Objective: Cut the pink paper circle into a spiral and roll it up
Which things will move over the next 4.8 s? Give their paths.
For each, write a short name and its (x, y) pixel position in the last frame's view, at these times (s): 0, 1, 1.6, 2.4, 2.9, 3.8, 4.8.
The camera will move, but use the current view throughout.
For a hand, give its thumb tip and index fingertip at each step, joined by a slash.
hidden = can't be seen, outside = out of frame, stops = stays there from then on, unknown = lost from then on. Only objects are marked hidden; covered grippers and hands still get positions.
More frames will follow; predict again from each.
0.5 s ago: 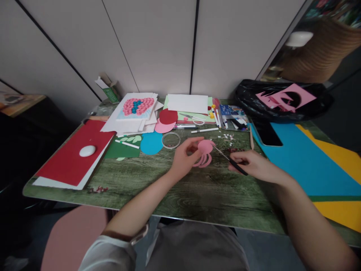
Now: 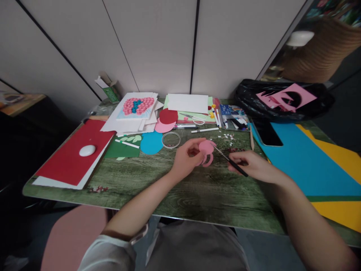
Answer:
left hand: (206, 154)/(205, 141) (203, 152)/(204, 140) (201, 150)/(203, 141) (202, 152)/(206, 143) (201, 148)/(203, 140) (205, 152)/(206, 142) (204, 152)/(208, 143)

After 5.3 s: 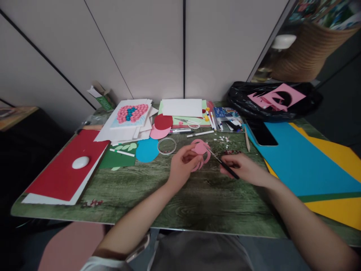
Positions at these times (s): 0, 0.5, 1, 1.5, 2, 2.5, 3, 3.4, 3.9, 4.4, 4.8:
pink paper circle cut into a spiral: (200, 151) (201, 154) (201, 154) (200, 155) (198, 155) (197, 155) (199, 155) (198, 157) (196, 157) (197, 156) (201, 157)
left hand: (202, 157)/(197, 146) (202, 158)/(198, 150) (202, 159)/(198, 147) (198, 157)/(195, 146) (194, 155)/(192, 144) (198, 154)/(191, 143) (202, 159)/(194, 143) (201, 158)/(192, 141) (196, 155)/(188, 140) (197, 155)/(189, 140) (201, 162)/(195, 142)
right hand: (218, 171)/(233, 172) (217, 172)/(226, 175) (217, 172)/(230, 174) (220, 175)/(233, 173) (220, 174)/(235, 174) (218, 175)/(233, 175) (217, 176)/(229, 176) (217, 175)/(232, 175) (219, 176)/(233, 176) stops

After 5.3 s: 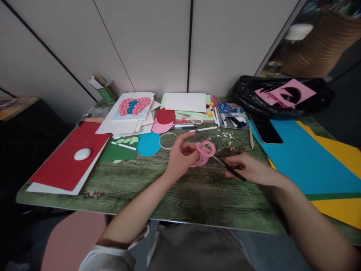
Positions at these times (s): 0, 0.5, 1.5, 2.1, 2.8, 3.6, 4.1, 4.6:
pink paper circle cut into a spiral: (204, 153) (201, 154) (200, 147) (210, 147) (207, 154) (209, 155) (204, 158) (201, 155)
black-handled scissors: (228, 167) (227, 168) (227, 149) (227, 127) stops
left hand: (201, 153)/(194, 135) (200, 152)/(194, 135) (197, 148)/(196, 142) (204, 160)/(211, 154) (208, 161)/(205, 149) (199, 145)/(197, 142) (202, 153)/(205, 147) (201, 150)/(202, 144)
right hand: (224, 173)/(238, 174) (224, 173)/(238, 174) (229, 157)/(230, 154) (212, 155)/(211, 156) (210, 160)/(210, 149) (222, 161)/(217, 158) (216, 164)/(209, 164) (208, 171)/(202, 157)

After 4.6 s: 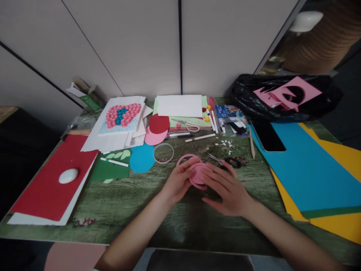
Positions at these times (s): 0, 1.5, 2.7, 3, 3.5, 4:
pink paper circle cut into a spiral: (199, 175) (208, 177) (206, 173) (205, 176) (214, 192) (208, 171)
left hand: (198, 171)/(199, 160) (202, 177)/(205, 173) (198, 166)/(204, 167) (205, 181)/(206, 177) (210, 196)/(211, 190) (204, 173)/(203, 163)
right hand: (207, 192)/(200, 178) (217, 173)/(209, 157) (216, 170)/(216, 170) (213, 173)/(213, 171) (227, 160)/(211, 159) (213, 167)/(212, 158)

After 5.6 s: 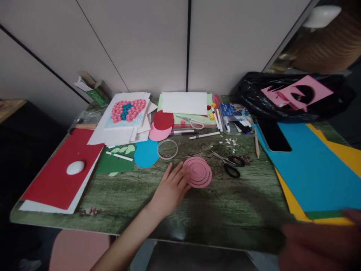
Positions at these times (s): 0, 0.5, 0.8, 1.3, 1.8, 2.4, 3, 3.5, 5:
thin roll of tape: (168, 149) (177, 150) (188, 168) (186, 171) (186, 170) (185, 170) (185, 168) (186, 169) (166, 162)
left hand: (187, 187)/(192, 174) (182, 160)/(183, 160) (191, 184)/(192, 185) (192, 188)/(192, 188) (193, 185)/(192, 186) (194, 186)/(193, 187) (193, 183)/(192, 183) (196, 185)/(196, 187) (188, 187)/(194, 178)

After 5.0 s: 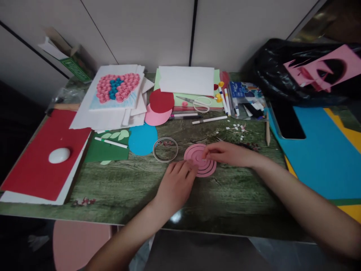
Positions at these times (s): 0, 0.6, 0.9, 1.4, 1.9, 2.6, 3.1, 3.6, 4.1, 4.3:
right hand: (208, 157)/(205, 161) (202, 154)/(199, 159) stops

